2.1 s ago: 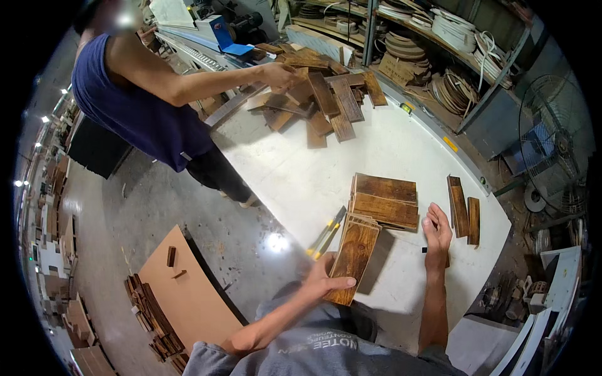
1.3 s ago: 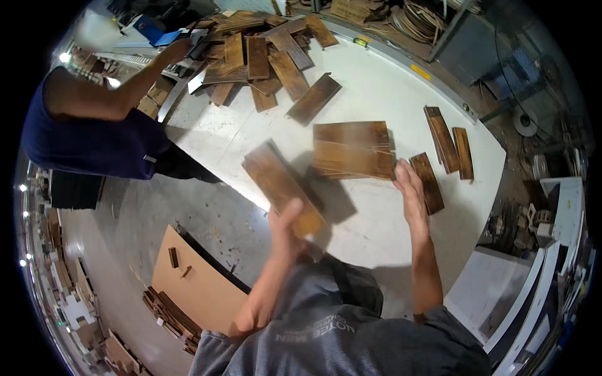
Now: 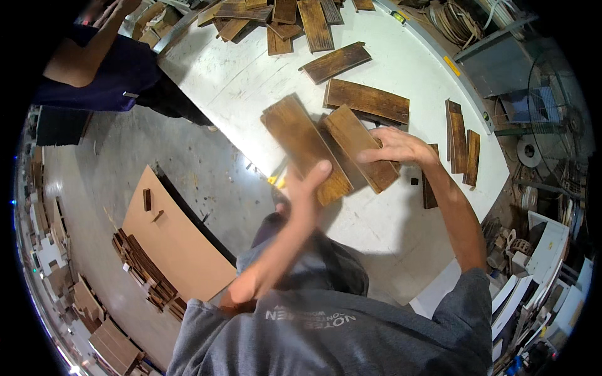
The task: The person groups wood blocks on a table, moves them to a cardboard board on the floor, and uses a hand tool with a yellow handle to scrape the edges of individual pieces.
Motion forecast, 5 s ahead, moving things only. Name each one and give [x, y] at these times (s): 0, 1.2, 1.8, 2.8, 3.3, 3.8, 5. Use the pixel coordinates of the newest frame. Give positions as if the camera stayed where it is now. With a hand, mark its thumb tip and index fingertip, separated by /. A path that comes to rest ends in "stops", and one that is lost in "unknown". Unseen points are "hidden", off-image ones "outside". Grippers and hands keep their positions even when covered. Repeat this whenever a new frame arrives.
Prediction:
stack of brown wood blocks: [304, 149] [340, 186] [363, 214] [380, 211] [372, 224] [315, 276] [205, 358]
stack of brown wood blocks: [362, 149] [375, 213] [401, 216] [410, 230] [404, 242] [348, 308] [201, 360]
left hand: [326, 166]/[315, 146] [340, 212]/[344, 180] [350, 240]/[370, 196] [357, 226]/[368, 194] [355, 255]/[357, 215] [331, 310]/[295, 278] [207, 369]/[197, 351]
right hand: [362, 162]/[361, 147] [373, 218]/[372, 192] [364, 238]/[379, 207] [388, 235]/[391, 206] [370, 256]/[363, 223] [342, 305]/[310, 267] [199, 355]/[199, 336]

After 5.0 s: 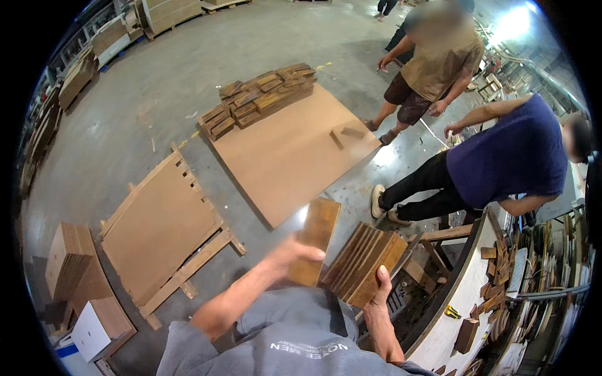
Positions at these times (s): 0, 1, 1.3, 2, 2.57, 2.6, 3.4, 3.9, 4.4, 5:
stack of brown wood blocks: [314, 242] [277, 154] [265, 147] [237, 154] [234, 159] [234, 159] [233, 160] [235, 156] [237, 154] [235, 150]
stack of brown wood blocks: [367, 265] [302, 155] [284, 150] [244, 151] [241, 158] [241, 159] [239, 156] [241, 157] [244, 164] [240, 157]
left hand: [323, 256]/[329, 234] [286, 156]/[288, 150] [269, 145]/[270, 147] [236, 152]/[238, 154] [232, 158]/[233, 160] [232, 158]/[233, 160] [222, 163]/[217, 168] [231, 163]/[230, 164] [232, 159]/[231, 155] [228, 159]/[226, 154]
right hand: [382, 268]/[362, 250] [301, 157]/[291, 160] [284, 152]/[280, 157] [243, 153]/[246, 159] [238, 161]/[245, 168] [239, 161]/[244, 168] [250, 145]/[255, 148] [240, 145]/[244, 146] [250, 163]/[251, 169] [242, 156]/[245, 163]

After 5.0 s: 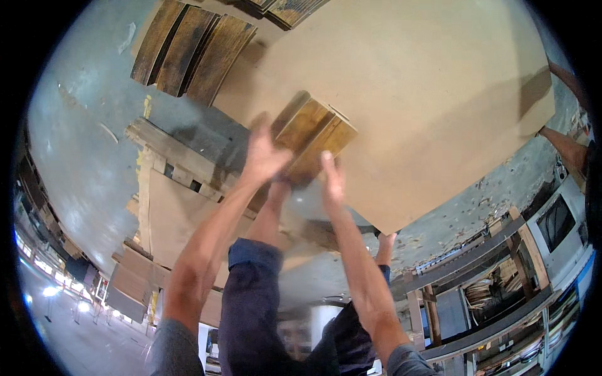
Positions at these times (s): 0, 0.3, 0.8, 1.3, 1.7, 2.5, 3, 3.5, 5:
stack of brown wood blocks: [299, 127] [307, 131] [307, 131] [304, 131] [308, 130] [310, 142] stops
stack of brown wood blocks: hidden hidden hidden hidden hidden hidden [478, 363] [478, 363] [479, 342]
left hand: [284, 152]/[268, 118] [302, 187]/[299, 186] [297, 197]/[293, 186] [307, 132]/[307, 110] [300, 126]/[294, 91] [267, 216]/[266, 198] [308, 341]/[312, 344] [402, 323]/[405, 319] [471, 352]/[471, 348]
right hand: [329, 152]/[334, 143] [366, 125]/[372, 107] [392, 129]/[380, 123] [336, 136]/[345, 123] [341, 135]/[353, 125] [357, 221]/[362, 196] [469, 299]/[466, 288] [440, 344]/[440, 333] [481, 348]/[479, 339]

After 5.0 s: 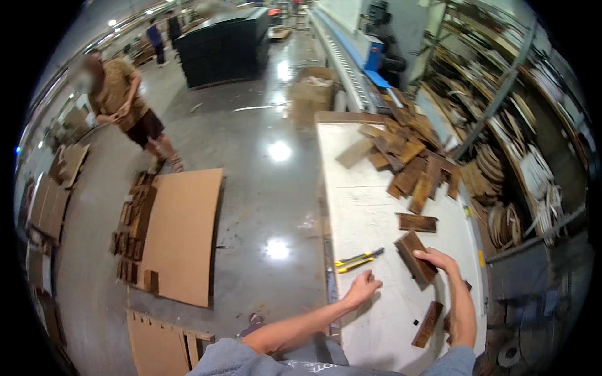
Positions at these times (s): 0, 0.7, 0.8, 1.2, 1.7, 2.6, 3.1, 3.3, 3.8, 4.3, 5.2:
stack of brown wood blocks: [416, 258] [397, 301] [399, 303] [400, 311] [406, 319] [223, 300] [167, 316] [151, 298] [134, 269] [140, 273] [162, 278]
left hand: [379, 283]/[372, 284] [400, 308]/[393, 300] [395, 313]/[390, 293] [390, 328]/[404, 291] [395, 331]/[406, 293] [233, 333]/[204, 295] [176, 329]/[169, 314] [154, 314]/[155, 306] [137, 280]/[140, 282] [139, 282]/[144, 286] [163, 287]/[166, 288]
right hand: [415, 255]/[419, 259] [405, 297]/[399, 289] [405, 302]/[403, 291] [374, 325]/[393, 302] [395, 320]/[399, 298] [230, 317]/[233, 293] [159, 318]/[170, 307] [148, 292]/[155, 291] [136, 265]/[144, 268] [142, 269]/[152, 274] [160, 276]/[167, 277]

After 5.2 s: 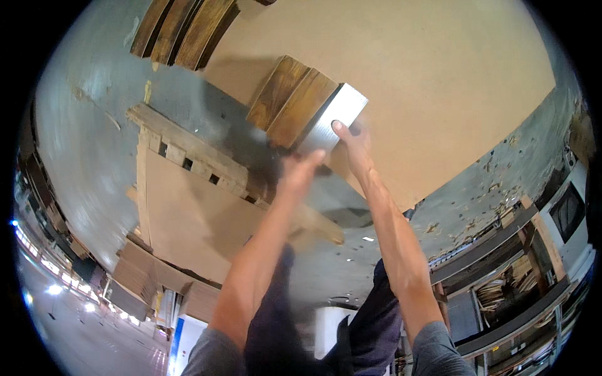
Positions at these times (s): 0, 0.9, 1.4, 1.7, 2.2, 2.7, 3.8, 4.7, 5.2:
stack of brown wood blocks: [276, 92] [276, 92] [281, 89] [283, 92] [288, 95] stops
yellow and black utility knife: [497, 347] [497, 347] [497, 347] [497, 347] [497, 347] [497, 347] [497, 347] [496, 343] [512, 350]
left hand: [321, 152]/[313, 137] [229, 103]/[225, 95] [274, 65]/[276, 83] [275, 70]/[275, 84] [213, 134]/[203, 131] [298, 326]/[298, 318] [439, 337]/[436, 342] [492, 343]/[499, 341] [509, 350]/[510, 346]
right hand: [334, 123]/[340, 117] [329, 119]/[342, 111] [324, 120]/[337, 110] [323, 126]/[332, 114] [370, 196]/[379, 182] [476, 280]/[476, 259] [482, 358]/[488, 352] [504, 331]/[513, 328] [504, 344]/[509, 339]

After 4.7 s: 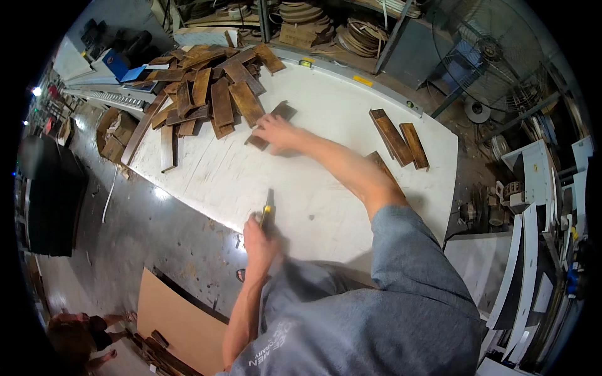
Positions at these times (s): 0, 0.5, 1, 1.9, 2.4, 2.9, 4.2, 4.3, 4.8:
single brown wood block: [271, 126] [242, 186] [201, 257] [208, 242] [193, 252] [192, 251] [196, 254] [200, 251] [200, 245]
yellow and black utility knife: [267, 212] [205, 255] [184, 255] [221, 267] [219, 266] [231, 263] [202, 245] [204, 243] [208, 243]
left hand: [269, 234]/[257, 214] [215, 250]/[217, 248] [206, 242]/[207, 239] [227, 265]/[234, 260] [236, 270]/[234, 259] [245, 269]/[248, 260] [224, 239]/[223, 238] [226, 236]/[224, 236] [220, 233]/[227, 235]
right hand: [274, 148]/[255, 133] [249, 198]/[242, 181] [228, 230]/[224, 225] [243, 226]/[232, 211] [246, 233]/[226, 218] [248, 234]/[229, 219] [255, 236]/[226, 216] [251, 237]/[222, 217] [237, 235]/[218, 217]

